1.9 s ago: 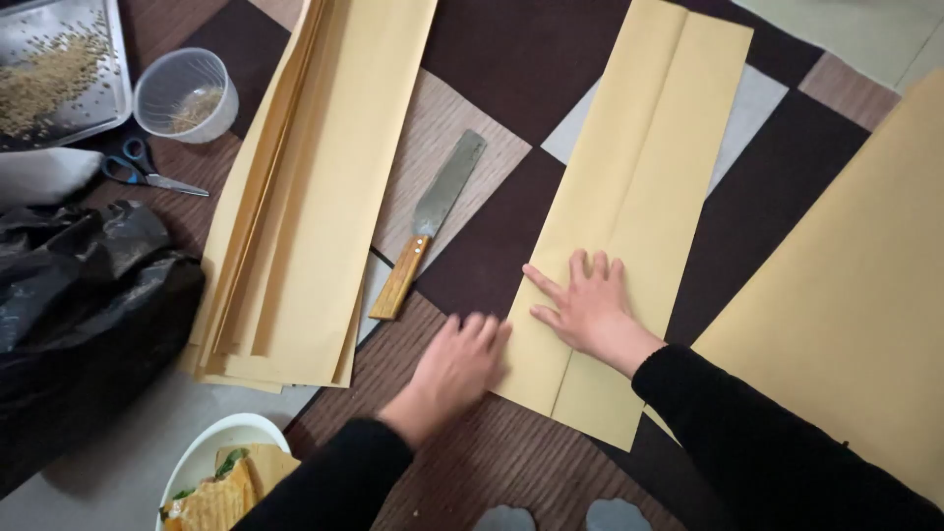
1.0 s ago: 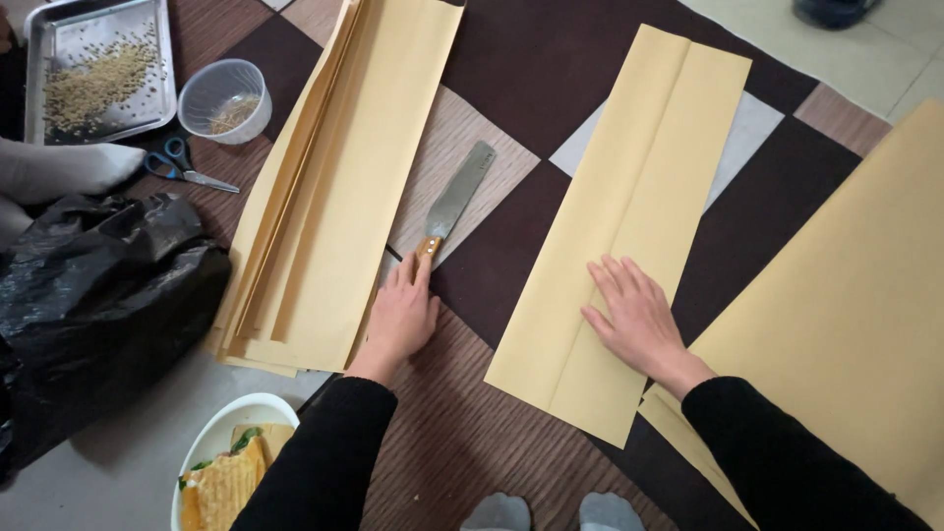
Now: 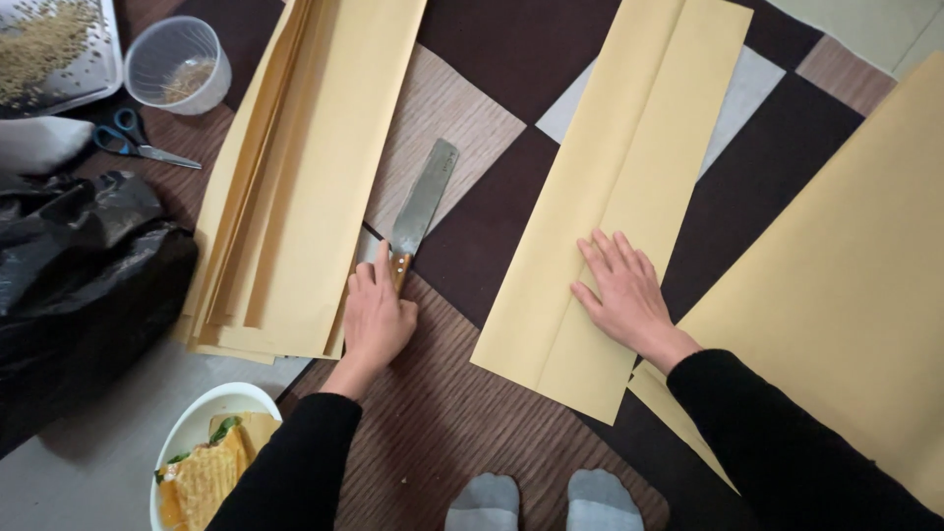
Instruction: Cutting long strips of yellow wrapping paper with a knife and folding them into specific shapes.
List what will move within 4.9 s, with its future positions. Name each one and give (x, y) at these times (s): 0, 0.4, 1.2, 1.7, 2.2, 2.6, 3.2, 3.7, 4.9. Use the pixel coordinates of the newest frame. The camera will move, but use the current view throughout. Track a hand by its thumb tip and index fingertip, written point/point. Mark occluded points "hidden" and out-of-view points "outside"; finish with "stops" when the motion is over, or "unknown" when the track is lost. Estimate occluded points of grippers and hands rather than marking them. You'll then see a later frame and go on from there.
knife with wooden handle: (407, 239) (412, 256) (446, 306) (456, 354) (457, 357) (458, 357) (465, 363) (462, 372) (480, 437)
left hand: (401, 306)/(379, 242) (406, 314)/(387, 261) (434, 351)/(419, 322) (439, 395)/(425, 362) (438, 398)/(426, 364) (437, 400)/(426, 366) (450, 378)/(434, 351) (451, 407)/(422, 376) (453, 480)/(448, 444)
right hand: (576, 285)/(581, 244) (573, 287)/(576, 246) (572, 277)/(576, 236) (571, 275)/(578, 231) (569, 277)/(578, 233) (569, 278)/(578, 234) (581, 274)/(589, 249) (573, 295)/(581, 263) (571, 291)/(570, 257)

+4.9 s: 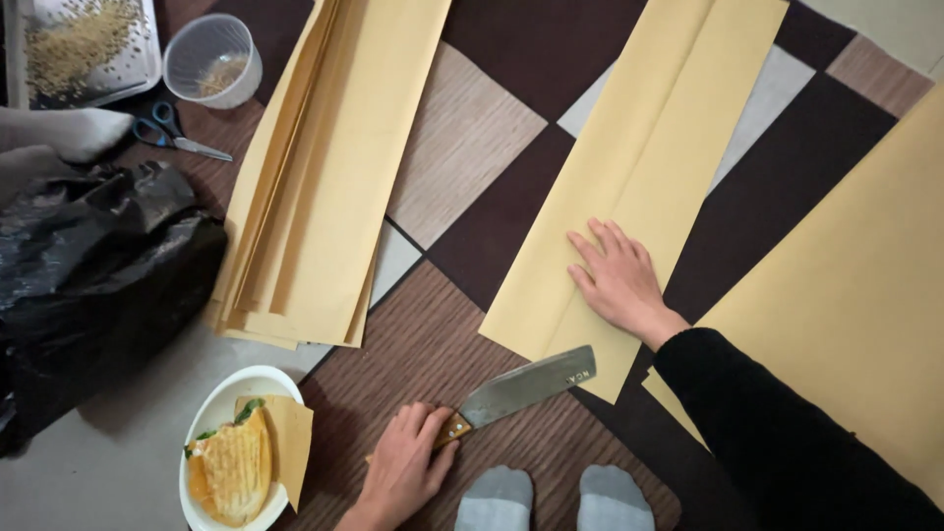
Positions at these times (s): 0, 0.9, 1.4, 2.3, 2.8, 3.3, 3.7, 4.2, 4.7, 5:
knife with wooden handle: (481, 407) (461, 390) (454, 383) (457, 380) (456, 378) (450, 380) (445, 386) (449, 381) (455, 371) (455, 371)
left hand: (454, 446)/(450, 412) (447, 438)/(433, 405) (446, 428)/(428, 399) (447, 424)/(429, 394) (445, 423)/(427, 394) (440, 425)/(423, 394) (434, 430)/(418, 401) (438, 427)/(422, 396) (444, 414)/(428, 386) (443, 415)/(426, 385)
right hand: (575, 268)/(576, 235) (551, 266)/(573, 218) stops

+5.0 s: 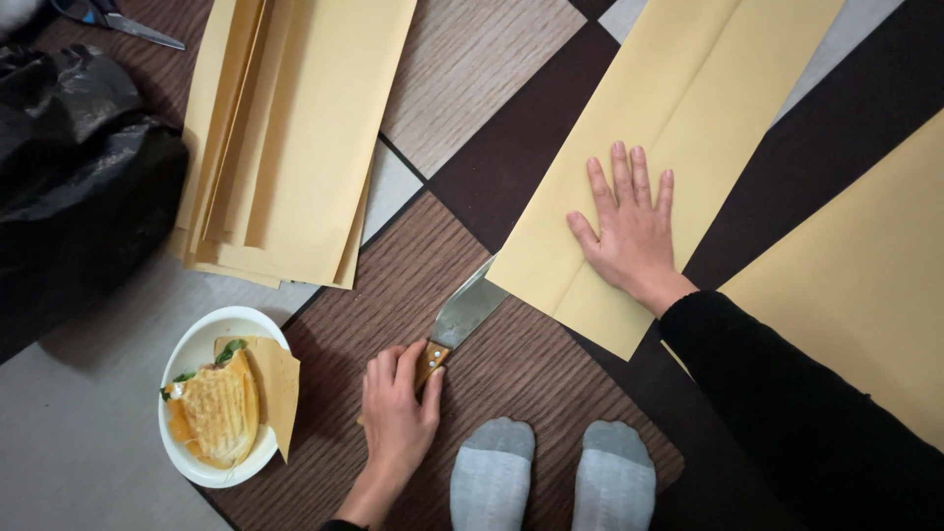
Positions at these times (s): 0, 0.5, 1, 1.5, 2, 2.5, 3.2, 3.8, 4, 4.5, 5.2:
knife with wooden handle: (451, 327) (455, 321) (459, 313) (462, 309) (465, 329) (471, 314) (468, 316) (476, 295) stops
folded yellow paper strip: (662, 121) (663, 124) (663, 128) (668, 130) (675, 149) (670, 153) (672, 151) (675, 150) (674, 147) (666, 158) (663, 160)
left hand: (438, 374)/(419, 342) (442, 370)/(426, 336) (446, 356)/(428, 324) (449, 354)/(432, 323) (451, 377)/(434, 346) (457, 357)/(441, 327) (455, 360)/(439, 328) (462, 338)/(445, 302) (458, 343)/(442, 305) (456, 344)/(444, 307) (466, 343)/(451, 309)
right hand: (574, 216)/(598, 159) (575, 216)/(598, 159) (576, 217)/(599, 160) (577, 221)/(598, 165) (580, 245)/(600, 188) (581, 249)/(610, 188) unknown

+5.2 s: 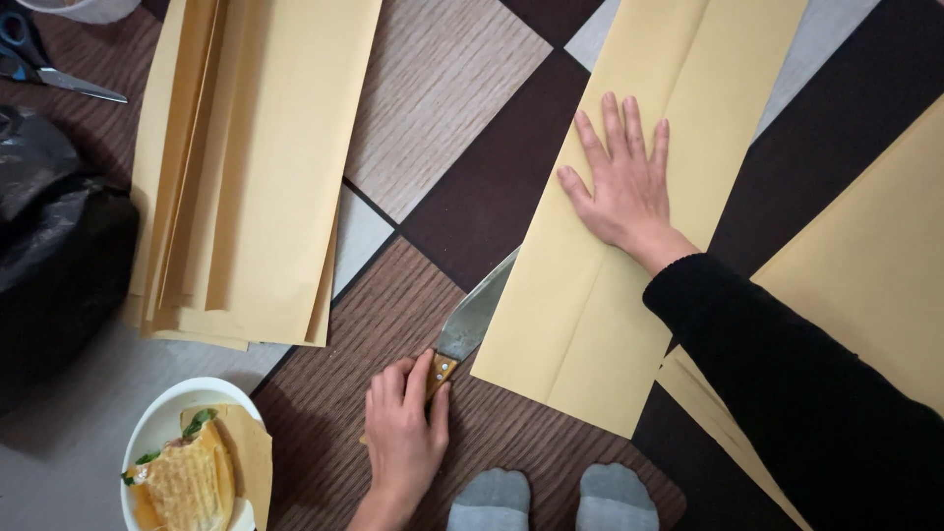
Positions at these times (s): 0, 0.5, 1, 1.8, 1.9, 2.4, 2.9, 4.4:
knife with wooden handle: (457, 339) (459, 337) (469, 321) (478, 286) (479, 281) (486, 262) (490, 240) (502, 223)
left hand: (445, 388)/(427, 353) (448, 386)/(430, 349) (453, 372)/(436, 334) (463, 332)/(446, 297) (463, 328)/(446, 291) (469, 308)/(454, 272) (475, 288)/(463, 254) (487, 269)/(473, 235)
right hand: (565, 169)/(584, 112) (569, 167)/(585, 113) (572, 169)/(592, 113) (576, 168)/(605, 110) stops

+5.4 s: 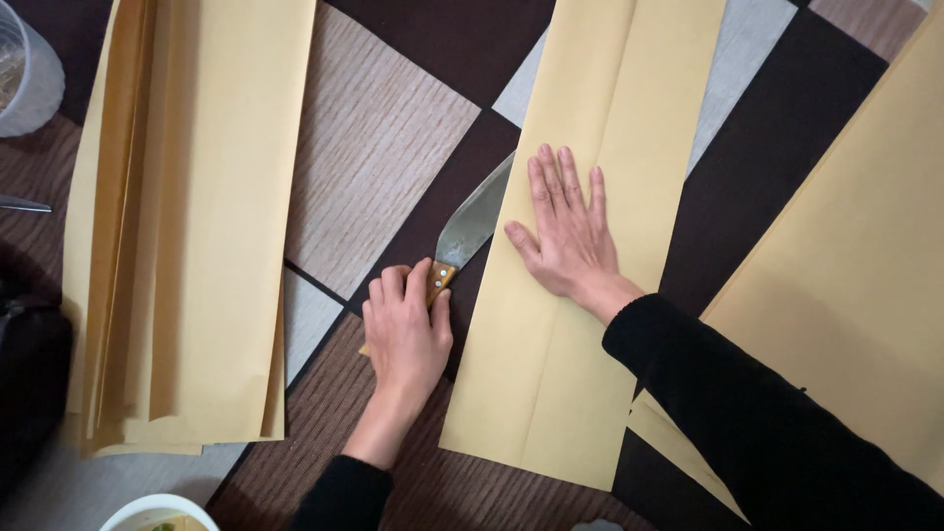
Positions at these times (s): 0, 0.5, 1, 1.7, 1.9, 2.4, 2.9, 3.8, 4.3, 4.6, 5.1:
knife with wooden handle: (456, 248) (461, 218) (467, 189) (477, 198) (474, 196) (474, 183) (477, 161) (487, 111) (490, 119) (490, 103) (497, 76)
left hand: (445, 297)/(427, 265) (452, 270)/(435, 236) (456, 240)/(438, 208) (466, 247)/(450, 214) (464, 244)/(449, 212) (462, 232)/(445, 199) (469, 210)/(452, 181) (479, 159)/(463, 128) (480, 170)/(465, 137) (483, 152)/(466, 121) (482, 122)/(470, 91)

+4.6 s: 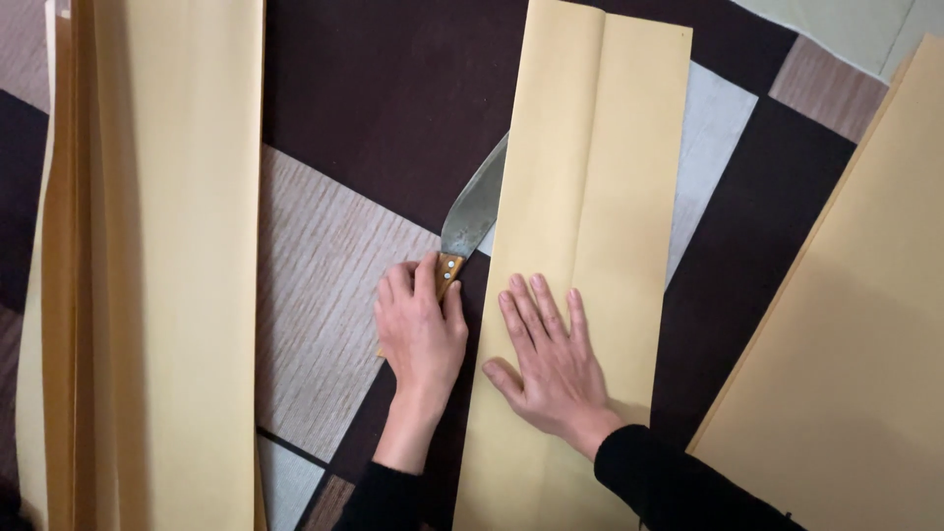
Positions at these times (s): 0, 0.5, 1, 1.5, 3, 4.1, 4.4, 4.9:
knife with wooden handle: (460, 239) (463, 210) (472, 172) (477, 138) (469, 104) (425, 447) (396, 461) (396, 461)
left hand: (459, 288)/(435, 258) (453, 258)/(436, 226) (461, 221)/(442, 189) (466, 188)/(449, 154) (463, 155)/(442, 123) (423, 516)/(391, 476) outside outside/(431, 523)
right hand: (487, 364)/(504, 294) (488, 358)/(508, 287) (487, 356)/(508, 286) (487, 352)/(508, 282) (486, 359)/(510, 283) (562, 418)/(562, 364) (567, 454)/(571, 406) (558, 456)/(563, 397)

